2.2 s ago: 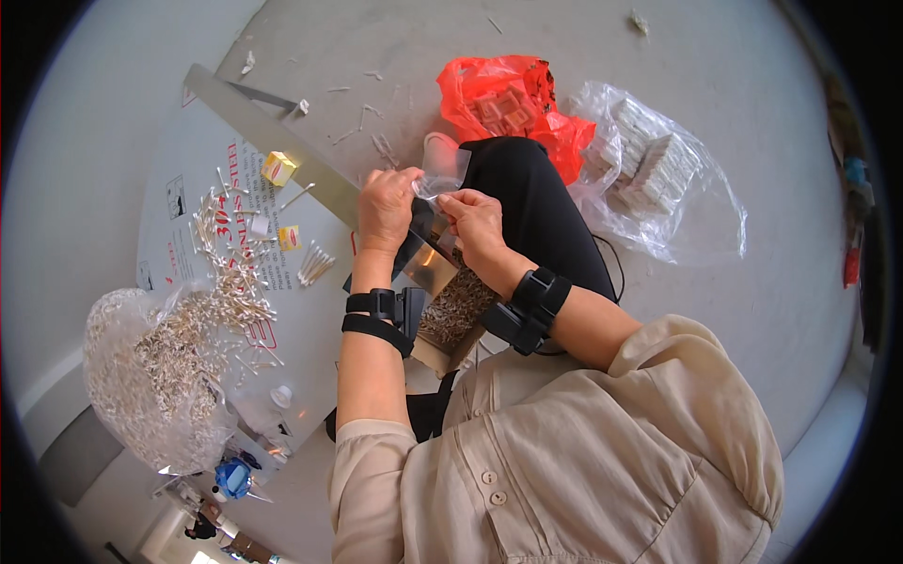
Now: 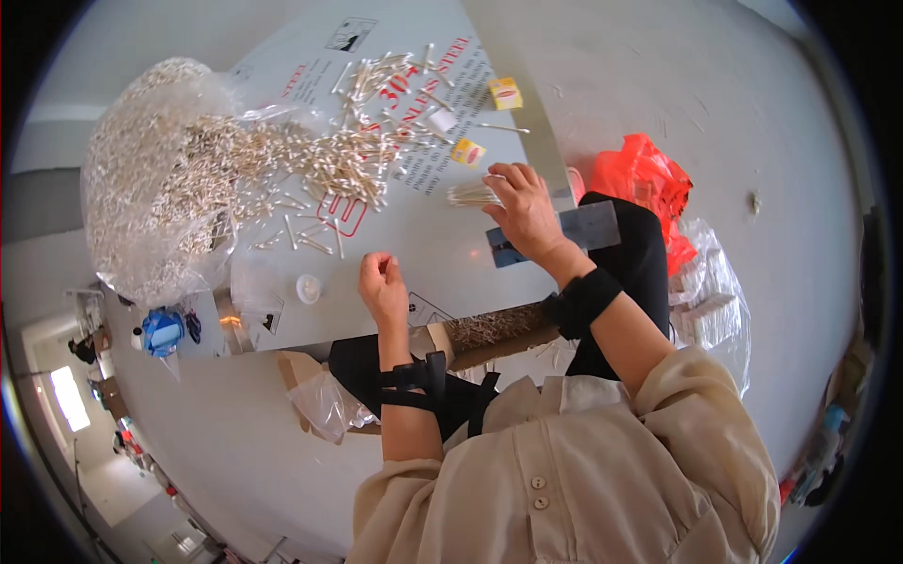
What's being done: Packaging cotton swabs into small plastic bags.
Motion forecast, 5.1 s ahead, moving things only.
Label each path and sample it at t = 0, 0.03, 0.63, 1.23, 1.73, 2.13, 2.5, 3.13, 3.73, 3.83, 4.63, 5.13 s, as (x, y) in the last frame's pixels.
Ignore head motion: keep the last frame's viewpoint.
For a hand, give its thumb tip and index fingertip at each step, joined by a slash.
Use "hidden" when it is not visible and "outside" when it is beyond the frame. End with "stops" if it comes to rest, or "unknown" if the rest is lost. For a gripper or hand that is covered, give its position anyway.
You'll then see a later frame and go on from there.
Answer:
bunch of cotton swabs: (474, 195) (472, 192) (459, 251) (467, 252) (466, 253) (464, 254) (466, 253) (463, 255) (464, 253) (464, 253) (461, 260) (460, 251)
few wooden cotton swabs: hidden hidden hidden (420, 225) (426, 218) (444, 227) stops
left hand: (392, 259)/(386, 258) (387, 255)/(380, 254) (386, 205)/(373, 212) (382, 210)/(375, 213) (418, 237)/(413, 231) (375, 202)/(367, 212) (407, 219)/(400, 224) (414, 184)/(411, 181) (419, 286)/(421, 291) (443, 304)/(439, 309) (403, 215)/(397, 216) (448, 224)/(441, 215)
right hand: (492, 210)/(490, 188) (487, 207)/(483, 183) (483, 264)/(473, 250) (492, 265)/(481, 251) (491, 264)/(479, 251) (490, 265)/(480, 252) (492, 266)/(481, 252) (489, 267)/(478, 253) (488, 262)/(479, 249) (488, 262)/(480, 250) (480, 270)/(476, 257) (484, 269)/(477, 259)

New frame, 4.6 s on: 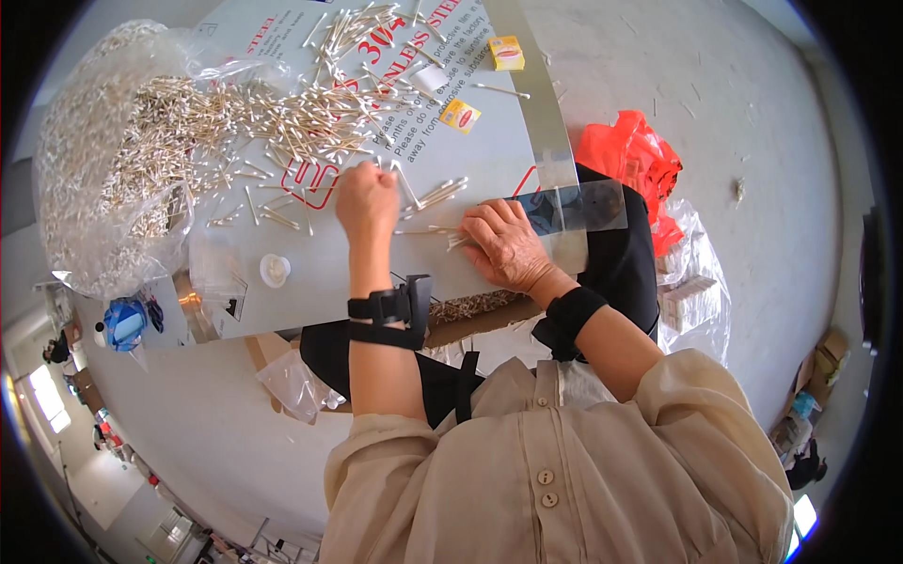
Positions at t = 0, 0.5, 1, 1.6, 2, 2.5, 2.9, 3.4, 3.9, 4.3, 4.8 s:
bunch of cotton swabs: (456, 235) (454, 225) (449, 225) (446, 228) (458, 218) (461, 203) (452, 205) (455, 211) (452, 211) (463, 223) (457, 209)
few wooden cotton swabs: (439, 195) (449, 199) (445, 198) (450, 198) (450, 198) (459, 176) (445, 187) stops
left hand: (388, 181)/(380, 182) (440, 193)/(432, 183) (424, 213)/(425, 201) (398, 253)/(398, 250) (460, 228)/(438, 196) (463, 226)/(445, 174) (469, 240)/(429, 194) (471, 251)/(422, 196) (463, 252)/(457, 236) (461, 256)/(454, 227) (485, 262)/(464, 211)
right hand: (474, 246)/(471, 232) (478, 245)/(472, 234) (479, 247)/(472, 236) (477, 245)/(471, 235) (485, 241)/(477, 225) (498, 204)/(499, 179) (478, 205)/(470, 193) (492, 234)/(489, 225) (487, 218)/(481, 209) (501, 236)/(505, 227) (488, 221)/(494, 217)

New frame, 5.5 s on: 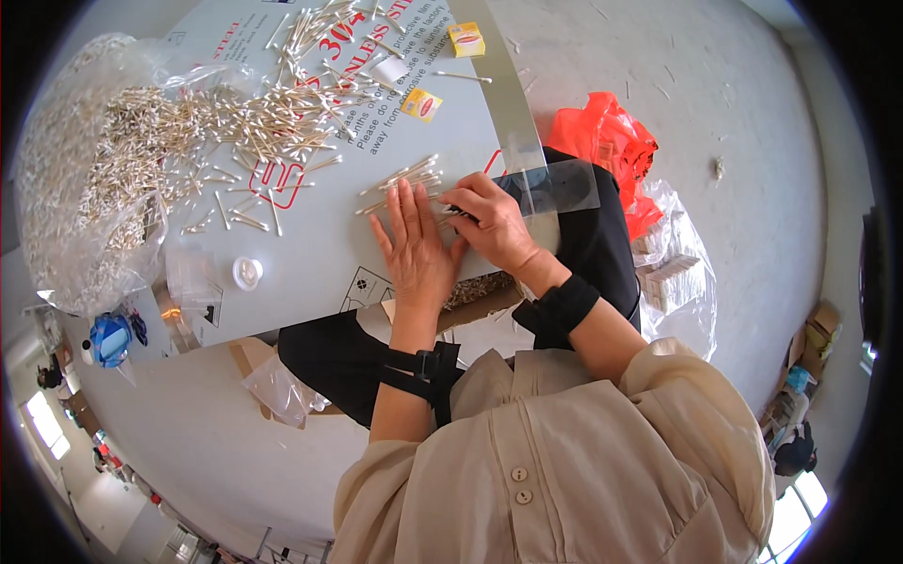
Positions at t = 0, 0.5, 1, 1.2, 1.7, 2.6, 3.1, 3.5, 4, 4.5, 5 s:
left hand: (462, 233)/(414, 186) (458, 223)/(412, 173) (361, 167)/(346, 142) (391, 162)/(389, 138) (442, 202)/(415, 161) (424, 223)/(393, 181) (403, 217)/(407, 212) (401, 187)/(404, 167) (396, 204)/(372, 178) (403, 190)/(384, 158) (450, 222)/(422, 175)
right hand: (453, 217)/(453, 203) (448, 204)/(455, 196) (438, 155)/(434, 132) (449, 152)/(442, 131) (467, 161)/(453, 141) (475, 184)/(466, 163) (470, 183)/(461, 167) (462, 249)/(460, 225) (456, 197)/(455, 171) (459, 175)/(448, 152) (479, 163)/(464, 143)

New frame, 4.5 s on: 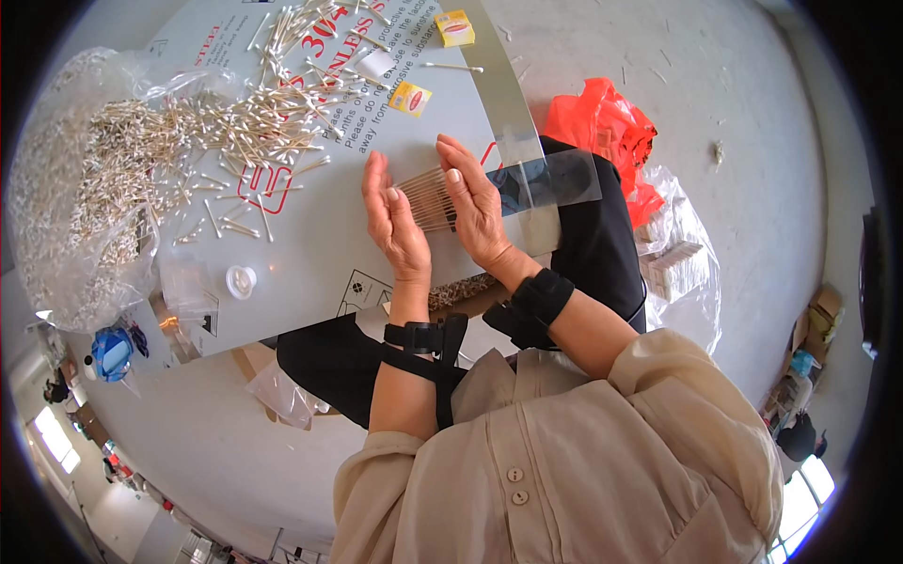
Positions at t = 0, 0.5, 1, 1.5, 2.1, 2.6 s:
left hand: (394, 189)/(373, 157) (445, 219)/(414, 172) (397, 177)/(366, 148) (448, 203)/(412, 154) (440, 235)/(399, 183) (463, 228)/(420, 173)
right hand: (452, 171)/(440, 147) (472, 158)/(456, 137) (457, 156)/(443, 134) (479, 146)/(460, 131) (483, 204)/(476, 189) (479, 202)/(474, 196)

